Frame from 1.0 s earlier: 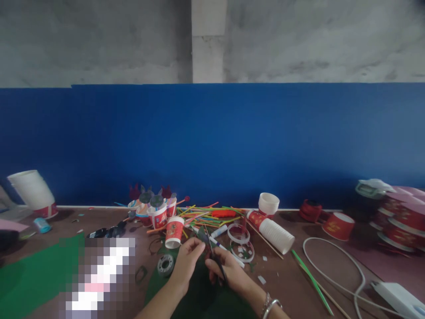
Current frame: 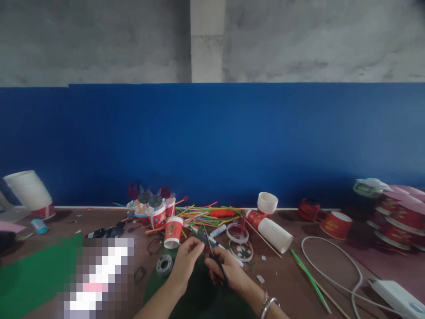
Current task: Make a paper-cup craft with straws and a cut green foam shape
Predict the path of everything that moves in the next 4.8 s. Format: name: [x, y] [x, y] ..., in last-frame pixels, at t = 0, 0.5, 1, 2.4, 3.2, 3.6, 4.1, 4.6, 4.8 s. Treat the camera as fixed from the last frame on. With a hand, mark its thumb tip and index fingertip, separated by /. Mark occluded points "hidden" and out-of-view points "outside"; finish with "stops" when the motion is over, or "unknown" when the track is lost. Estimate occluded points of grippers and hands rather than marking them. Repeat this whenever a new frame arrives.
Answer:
black-handled scissors: [213, 254] [211, 255] [212, 256] [213, 257] [220, 249] [214, 256] stops
small dark foam shape: [201, 236] [200, 236] [201, 239] [202, 244] [210, 253] [200, 242] stops
left hand: [205, 244]/[202, 252] [204, 241]/[200, 250] [204, 244]/[198, 252] [203, 248]/[197, 252] [211, 250]/[205, 255] [200, 238]/[196, 244] [200, 240]/[194, 248] stops
right hand: [203, 261]/[208, 264] [202, 263]/[206, 265] [203, 264]/[207, 266] [205, 266]/[209, 269] [209, 248]/[214, 249] [204, 264]/[206, 264] [203, 266]/[205, 269] stops

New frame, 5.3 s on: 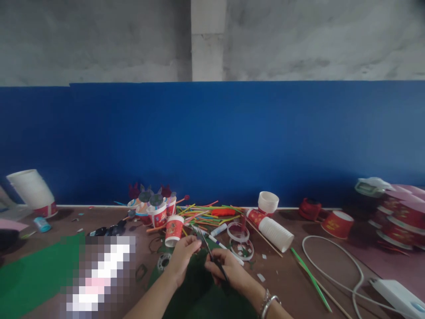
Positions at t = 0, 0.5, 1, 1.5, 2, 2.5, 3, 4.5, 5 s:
black-handled scissors: [212, 257] [211, 257] [210, 259] [211, 261] [210, 262] [212, 268] [223, 258] [222, 246] hidden
small dark foam shape: [202, 244] [201, 245] [201, 251] [201, 254] [201, 257] [202, 267] [211, 304] [214, 296] [214, 296]
red paper cup with straws: [174, 230] [174, 230] [174, 230] [174, 230] [174, 230] [174, 230] [174, 230] [181, 228] [216, 244]
left hand: [202, 241]/[197, 248] [202, 244]/[197, 248] [201, 249]/[196, 250] [201, 253]/[196, 253] [201, 256]/[197, 255] [200, 266]/[200, 265] [205, 310]/[206, 309] [182, 233]/[171, 225] [209, 249]/[202, 230]
right hand: [203, 265]/[208, 268] [203, 267]/[208, 268] [205, 271]/[209, 273] [205, 273]/[208, 275] [205, 274]/[208, 275] [209, 283]/[213, 283] [212, 257]/[216, 249] [226, 251]/[225, 250] [212, 246]/[211, 231]

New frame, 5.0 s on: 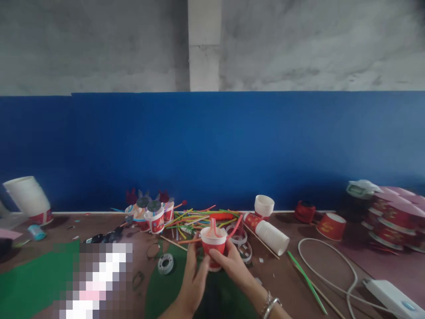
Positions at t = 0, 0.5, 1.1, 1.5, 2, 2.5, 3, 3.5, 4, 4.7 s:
small dark foam shape: [211, 299] [211, 299] [211, 299] [211, 299] [211, 299] [211, 299] [211, 299] [212, 303] [215, 258] [199, 257]
red paper cup with straws: [213, 247] [206, 265] [201, 275] [203, 276] [194, 259] [195, 253] [187, 240] stops
left hand: [207, 253]/[200, 235] [204, 240]/[209, 240] [206, 245]/[207, 254] [207, 246]/[208, 258] [191, 231]/[195, 234] [183, 230]/[175, 226] [194, 243]/[176, 223] [190, 243]/[178, 224] [210, 274]/[215, 247] [209, 255]/[210, 259]
right hand: [210, 250]/[209, 236] [202, 274]/[198, 254] [213, 251]/[206, 242] [214, 257]/[204, 245] [226, 239]/[222, 231] [237, 254]/[232, 253] [231, 259]/[225, 261] outside/[215, 296] [223, 267]/[216, 259] [237, 240]/[234, 242]

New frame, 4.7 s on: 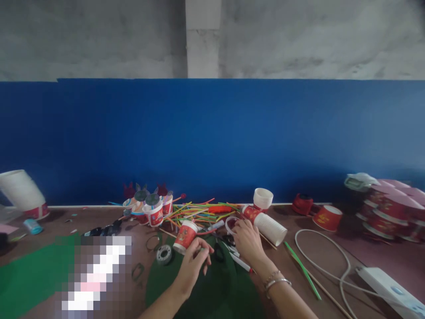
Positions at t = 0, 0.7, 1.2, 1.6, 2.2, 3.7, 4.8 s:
small dark foam shape: [199, 251] [198, 252] [195, 252] [197, 251] [183, 236] [195, 247] [195, 245]
thin white tape roll: [233, 225] [212, 229] [214, 234] [214, 235] [227, 224] [212, 232] [213, 230]
left hand: [208, 248]/[209, 251] [205, 247]/[208, 233] [205, 245]/[207, 247] [202, 245]/[205, 248] [193, 229]/[194, 232] [207, 242]/[208, 246] [207, 243]/[206, 242]
right hand: [236, 232]/[232, 234] [219, 246]/[213, 246] [212, 247]/[210, 255] [214, 246]/[213, 255] [226, 228]/[225, 239] [213, 242]/[208, 247] [214, 242]/[207, 245]

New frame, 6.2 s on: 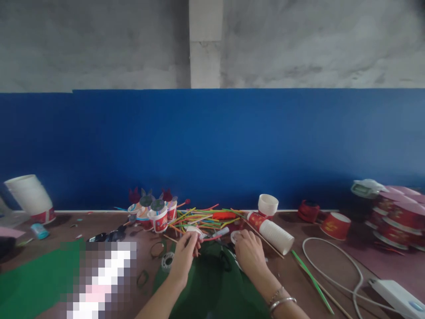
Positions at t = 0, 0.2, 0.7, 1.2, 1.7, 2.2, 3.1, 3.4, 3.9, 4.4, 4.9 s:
small dark foam shape: [187, 241] [191, 243] [175, 235] [176, 233] [187, 240] [197, 250] [191, 247] [193, 248] [194, 248] [194, 250] [188, 247]
red paper cup with straws: [193, 236] [193, 236] [190, 243] [187, 247] [190, 236] [184, 239] stops
left hand: [199, 233]/[202, 242] [201, 234]/[204, 244] [185, 229]/[184, 220] [184, 227]/[184, 225] [195, 236]/[197, 236] [209, 244]/[211, 235] [204, 239]/[208, 241] [205, 241]/[208, 242] [205, 241]/[209, 240] [201, 243]/[207, 239] [198, 237]/[200, 246]
right hand: [236, 240]/[231, 239] [215, 241]/[212, 239] [207, 229]/[207, 231] [197, 241]/[199, 233] [219, 225]/[218, 231] [202, 237]/[212, 249] [202, 244]/[207, 252] [200, 240]/[208, 253] [202, 241]/[209, 252] [204, 240]/[205, 244] [213, 238]/[214, 245]

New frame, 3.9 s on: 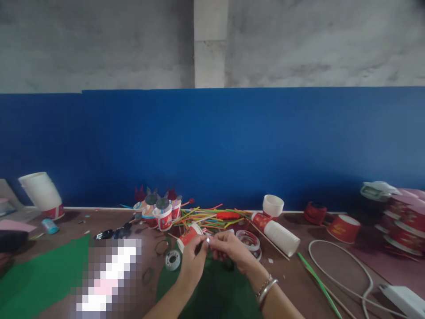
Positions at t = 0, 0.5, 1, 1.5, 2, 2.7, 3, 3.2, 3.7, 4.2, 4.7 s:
small dark foam shape: [199, 247] [199, 249] [192, 246] [202, 251] [201, 249] [195, 245] [190, 244] [184, 235] [193, 242] [173, 231] [188, 244]
red paper cup with straws: [189, 237] [189, 237] [189, 237] [189, 237] [189, 237] [189, 237] [189, 237] [189, 237] [189, 237] [191, 240] [202, 256]
thin white tape roll: [248, 240] [248, 240] [248, 240] [232, 230] [220, 234] [215, 233] [213, 235] [232, 224] [250, 243] stops
left hand: [210, 240]/[214, 240] [206, 242]/[211, 239] [202, 236]/[204, 245] [212, 243]/[215, 240] [211, 243]/[212, 241] [206, 238]/[206, 242] [201, 234]/[201, 237] [196, 226]/[198, 229] [206, 233]/[208, 239] [181, 221]/[178, 217] [193, 228]/[197, 229]
right hand: [207, 240]/[213, 251] [208, 239]/[210, 244] [218, 238]/[218, 244] [236, 239]/[233, 243] [220, 243]/[217, 246] [213, 239]/[211, 250] [216, 231]/[219, 247] [230, 228]/[229, 237] [213, 237]/[211, 241] [201, 233]/[204, 219] [221, 254]/[210, 231]

